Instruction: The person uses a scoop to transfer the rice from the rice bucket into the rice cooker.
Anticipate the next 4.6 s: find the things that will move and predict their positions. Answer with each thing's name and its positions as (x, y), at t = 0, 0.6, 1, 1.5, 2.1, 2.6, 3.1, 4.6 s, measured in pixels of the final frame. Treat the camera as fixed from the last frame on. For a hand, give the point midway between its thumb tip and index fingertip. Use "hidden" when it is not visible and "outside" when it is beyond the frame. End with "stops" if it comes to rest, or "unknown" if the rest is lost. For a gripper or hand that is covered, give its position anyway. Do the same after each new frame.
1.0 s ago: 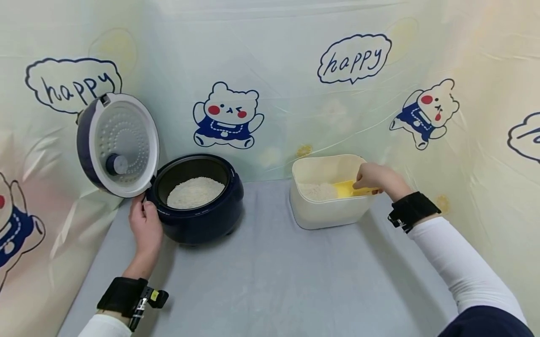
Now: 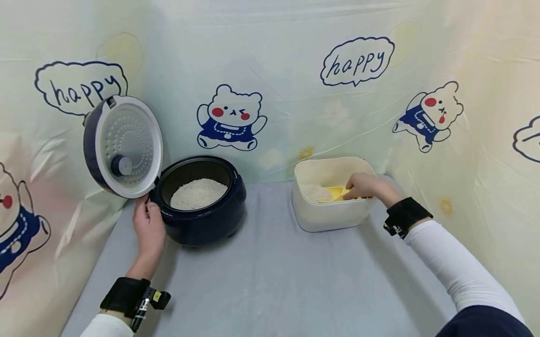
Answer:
yellow plastic scoop: (342, 193) (342, 194) (339, 194) (334, 193) (337, 187) (345, 183) (350, 180) (282, 161)
right hand: (339, 198) (336, 200) (336, 200) (330, 200) (335, 193) (341, 189) (346, 187) (281, 169)

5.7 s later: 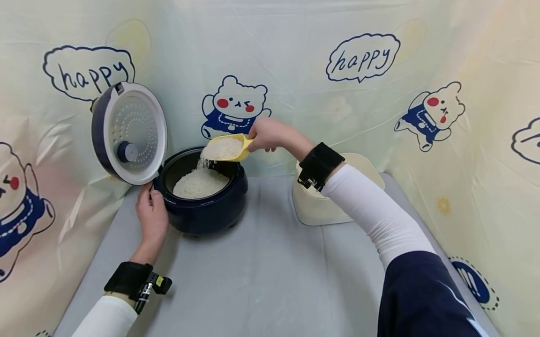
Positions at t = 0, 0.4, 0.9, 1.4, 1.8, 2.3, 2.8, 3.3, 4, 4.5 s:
yellow plastic scoop: (245, 145) (242, 146) (238, 144) (226, 143) (236, 147) (267, 155) (309, 162) (358, 168) (375, 182) (360, 189)
right hand: (241, 151) (241, 149) (238, 148) (226, 145) (237, 150) (263, 163) (304, 166) (355, 170) (368, 177) (357, 189)

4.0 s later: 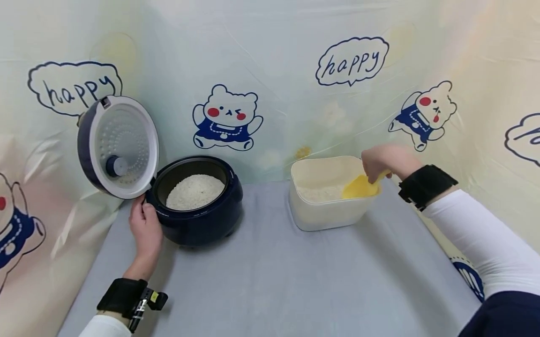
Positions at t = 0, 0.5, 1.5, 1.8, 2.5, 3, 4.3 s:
yellow plastic scoop: (370, 184) (355, 192) (346, 196) (342, 197) (339, 198) (333, 196) (351, 179)
right hand: (363, 180) (353, 192) (343, 200) (340, 203) (336, 202) (328, 202) (346, 184)

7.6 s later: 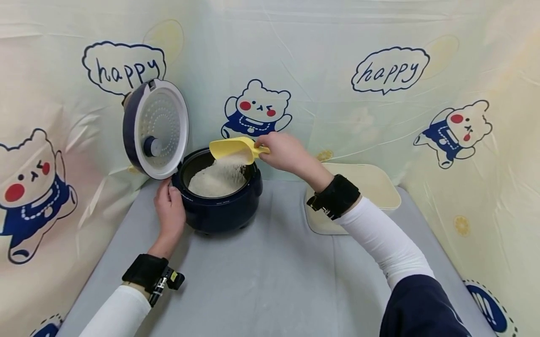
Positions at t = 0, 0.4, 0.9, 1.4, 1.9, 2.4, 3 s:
yellow plastic scoop: (252, 150) (252, 147) (250, 150) (256, 168) (265, 175) (312, 198) (346, 254)
right hand: (249, 151) (248, 150) (249, 154) (254, 173) (264, 182) (309, 202) (344, 258)

